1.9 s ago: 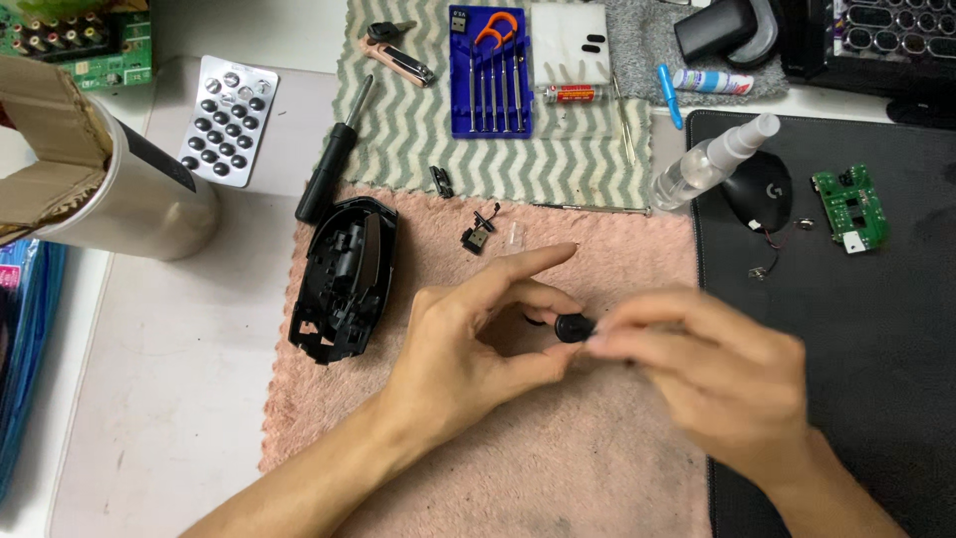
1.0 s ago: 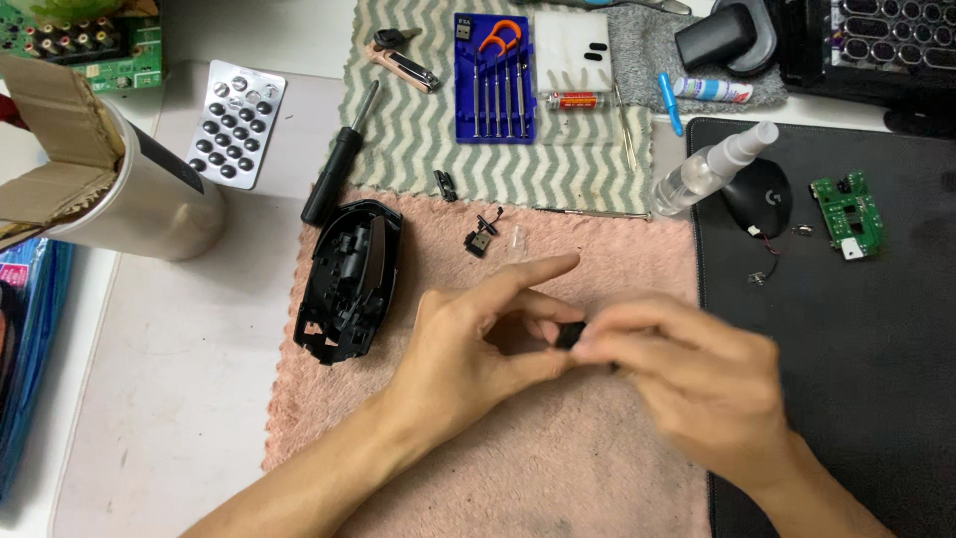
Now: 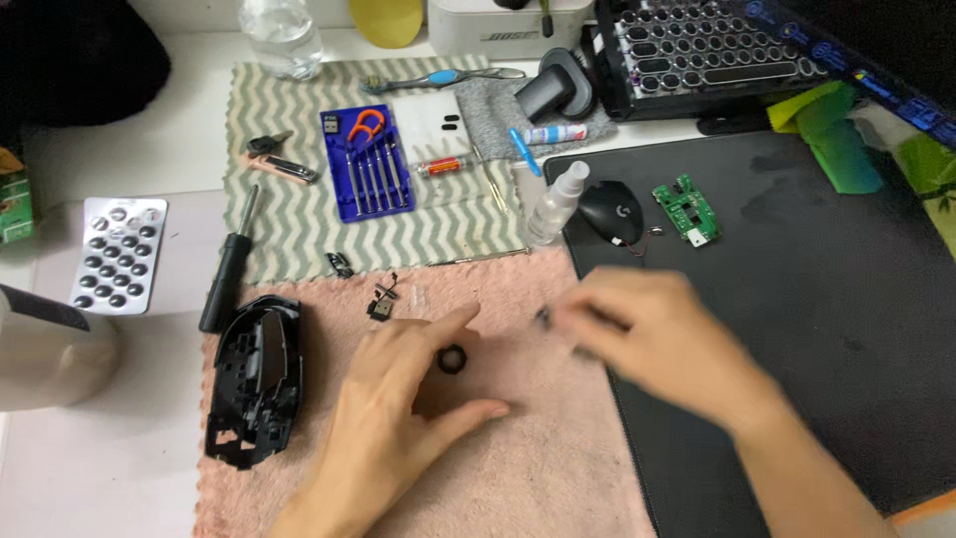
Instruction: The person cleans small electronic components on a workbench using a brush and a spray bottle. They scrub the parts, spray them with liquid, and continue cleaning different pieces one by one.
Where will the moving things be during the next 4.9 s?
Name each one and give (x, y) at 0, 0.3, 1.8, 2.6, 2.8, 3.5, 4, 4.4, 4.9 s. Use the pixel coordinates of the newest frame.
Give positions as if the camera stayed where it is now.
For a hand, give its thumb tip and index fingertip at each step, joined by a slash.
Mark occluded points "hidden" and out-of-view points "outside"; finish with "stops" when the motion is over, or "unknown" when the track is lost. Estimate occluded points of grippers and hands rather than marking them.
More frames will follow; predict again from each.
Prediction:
black rubber scroll-wheel ring: (451, 359) (451, 359) (480, 370) (494, 371) (491, 377) (495, 374) (498, 379) (495, 374) (497, 369)
small black cleaning brush: (605, 318) (648, 284) (524, 373) (522, 353) (524, 373) (510, 358) (516, 364) (521, 370) (527, 377)
black scroll-wheel hub with axle: (544, 317) (606, 271) (594, 271) stops
left hand: (505, 413)/(477, 313) (473, 388)/(462, 323) (485, 408)/(436, 282) (482, 390)/(494, 347) (482, 392)/(497, 351) (483, 386)/(504, 343) stops
right hand: (563, 320)/(558, 320) (621, 265)/(618, 274) (510, 382)/(510, 366) (514, 354)/(521, 341) (512, 378)/(519, 362) (518, 352)/(526, 346) (507, 391)/(504, 390) (499, 378)/(503, 358) (508, 388)/(513, 368)

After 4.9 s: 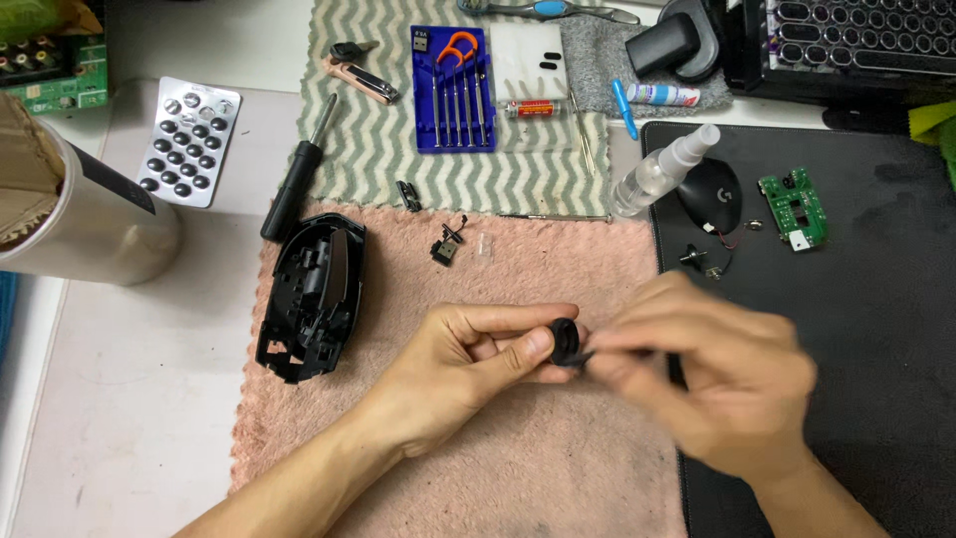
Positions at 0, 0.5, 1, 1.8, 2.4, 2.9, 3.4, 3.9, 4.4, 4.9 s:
black rubber scroll-wheel ring: (563, 339) (562, 342) (560, 341) (553, 330) (561, 323) (561, 324) (558, 335) (561, 339) (556, 325) (555, 315)
small black cleaning brush: (612, 354) (626, 310) (619, 298) (605, 334) (620, 311) (617, 303) (601, 325) (600, 326) (605, 325) (620, 302)
left hand: (548, 349)/(573, 313) (549, 351)/(574, 310) (546, 354)/(568, 294) (548, 356)/(563, 289) (554, 354)/(562, 315) (556, 352)/(573, 307) (562, 365)/(574, 323) (565, 371)/(577, 324) (555, 355)/(562, 312) (549, 338)/(561, 308)
right hand: (587, 362)/(598, 342) (617, 304)/(631, 294) (610, 296)/(616, 286) (588, 345)/(590, 323) (616, 314)/(616, 298) (608, 300)/(618, 291) (586, 332)/(584, 318) (584, 332)/(582, 317) (591, 331)/(589, 317) (618, 302)/(622, 286)

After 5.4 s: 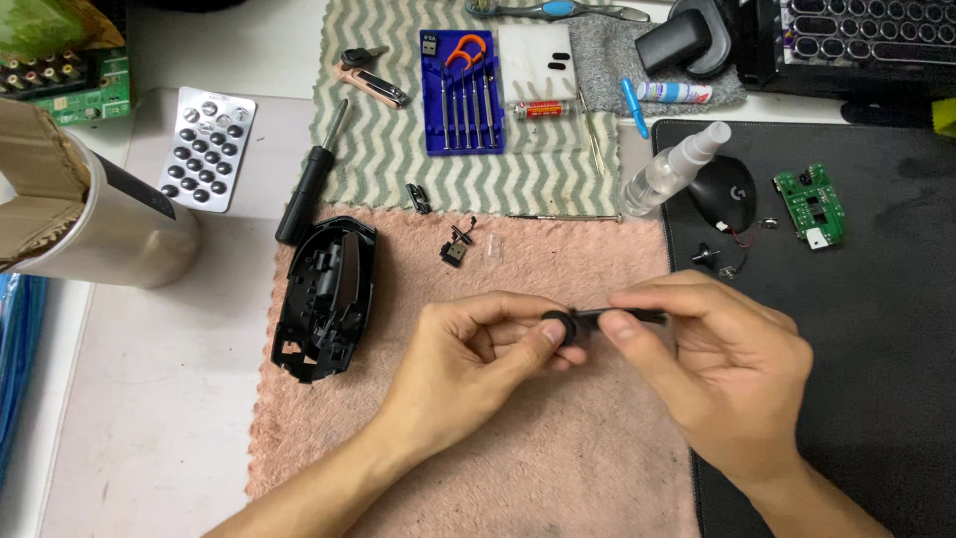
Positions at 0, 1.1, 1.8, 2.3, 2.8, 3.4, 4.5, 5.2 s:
black rubber scroll-wheel ring: (557, 327) (544, 310) (561, 332) (542, 323) stops
small black cleaning brush: (615, 317) (597, 349) (594, 348) (586, 347) (588, 345) (578, 355) stops
left hand: (558, 336)/(568, 318) (542, 311)/(563, 293) (571, 354)/(574, 319) (548, 329)/(555, 306) (548, 322)/(557, 301) (541, 324)/(546, 301) (541, 317)/(551, 303) (537, 324)/(547, 284)
right hand: (610, 315)/(618, 302) (584, 343)/(602, 345) (579, 341)/(595, 339) (578, 352)/(599, 340) (573, 348)/(592, 347) (564, 347)/(580, 360) (565, 344)/(578, 352) (562, 343)/(577, 351)

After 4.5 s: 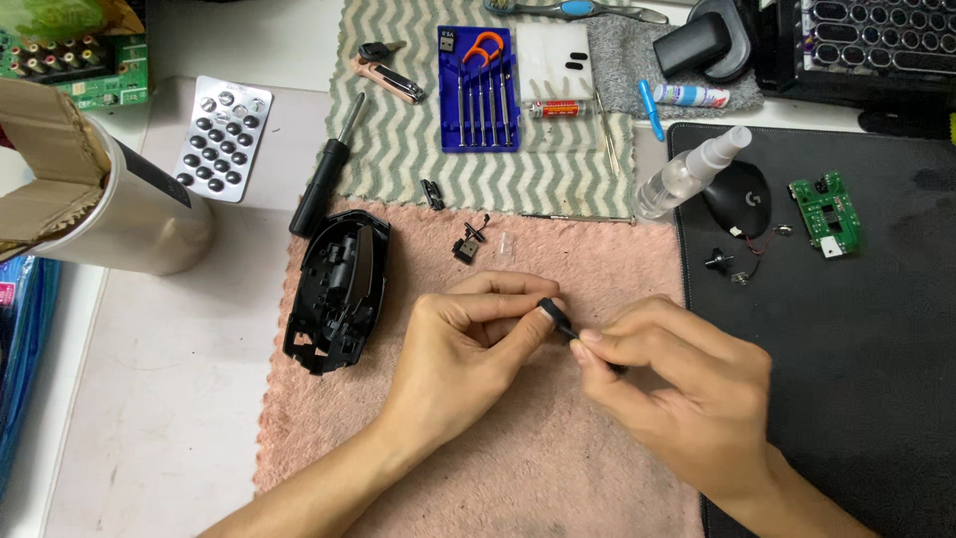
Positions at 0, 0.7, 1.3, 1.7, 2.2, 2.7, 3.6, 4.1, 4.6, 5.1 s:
black rubber scroll-wheel ring: (551, 312) (553, 316) (560, 313) (558, 310) (551, 308) (544, 306) (551, 311) (566, 309) (569, 315) (569, 327)
small black cleaning brush: (590, 348) (591, 348) (595, 346) (602, 330) (594, 337) (577, 339) (644, 327) (630, 342) (637, 356) (643, 354)
left hand: (553, 315)/(564, 302) (548, 322)/(560, 283) (559, 319)/(569, 296) (559, 320)/(571, 305) (552, 314)/(566, 316) (549, 305)/(572, 326) (550, 316)/(547, 266) (560, 320)/(561, 274) (561, 321)/(578, 279) (558, 320)/(581, 276)
right hand: (578, 343)/(591, 352) (576, 342)/(590, 351) (581, 339)/(599, 353) (596, 334)/(610, 330) (582, 342)/(600, 340) (577, 365)/(585, 353) (613, 327)/(591, 312) (579, 312)/(579, 304) (569, 334)/(570, 309) (587, 327)/(580, 319)

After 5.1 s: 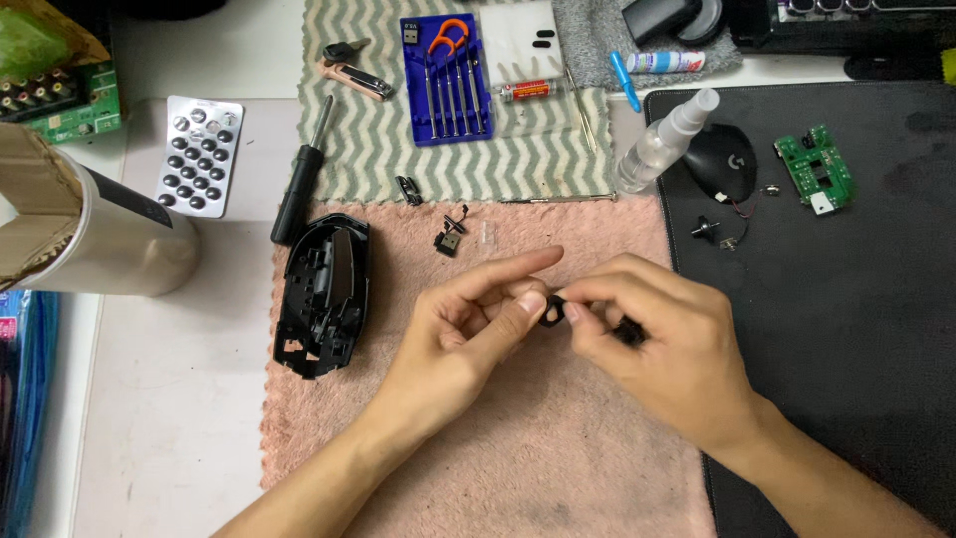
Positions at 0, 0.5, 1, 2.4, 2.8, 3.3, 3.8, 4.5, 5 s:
black rubber scroll-wheel ring: (551, 309) (565, 325) (577, 327) (547, 289) (548, 290) (544, 308) (559, 302) (565, 330) (568, 308)
small black cleaning brush: (627, 330) (649, 316) hidden (643, 338) (644, 335) (614, 351) (643, 314) (636, 326) (659, 268)
left hand: (538, 304)/(560, 257) (544, 319)/(562, 265) (556, 333)/(558, 301) (540, 295)/(541, 292) (539, 305)/(536, 296) (541, 319)/(539, 286) (538, 309)/(542, 304) (547, 327)/(562, 322) (561, 340)/(565, 330)
right hand: (570, 308)/(561, 301) (584, 315)/(570, 331) (591, 317)/(591, 334) (569, 310)/(571, 299) (557, 300)/(567, 285) (558, 311)/(557, 307) (579, 308)/(564, 319) (580, 335)/(579, 354) (645, 288)/(607, 230)

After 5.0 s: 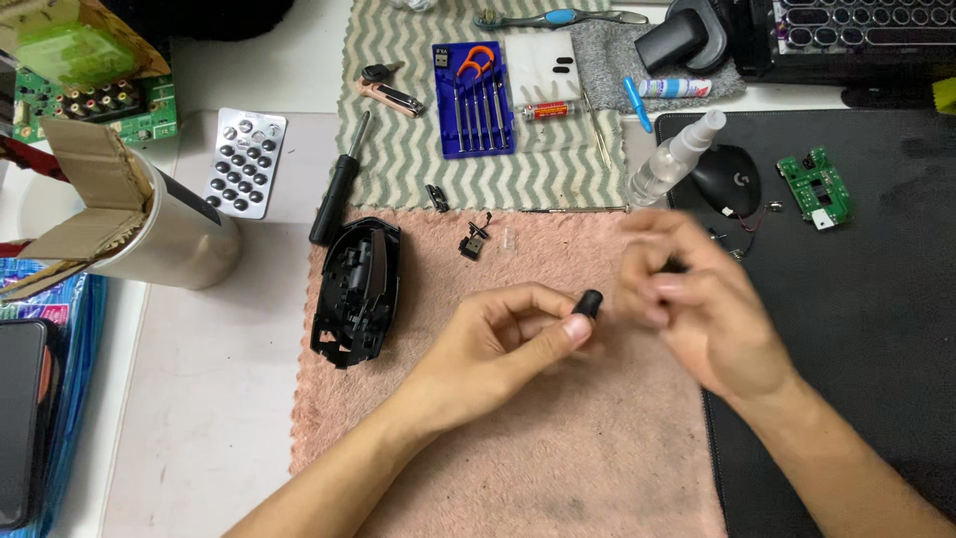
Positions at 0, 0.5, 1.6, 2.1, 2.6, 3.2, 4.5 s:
black rubber scroll-wheel ring: (587, 305) (588, 305) (577, 299) (558, 269) (558, 267) (554, 283) (569, 301)
small black cleaning brush: (672, 269) (647, 290) (616, 301) (615, 289) (587, 297) (603, 286) (610, 334)
left hand: (580, 334)/(584, 326) (588, 339)/(590, 325) (591, 337)/(588, 311) (553, 295)/(559, 284) (552, 296)/(573, 275) (545, 295)/(588, 294) (566, 312)/(574, 304)
right hand: (659, 287)/(623, 235) (649, 289)/(626, 277) (601, 298)/(596, 288) (610, 300)/(607, 272) (589, 317)/(592, 311) (600, 302)/(607, 291) (589, 327)/(567, 285)

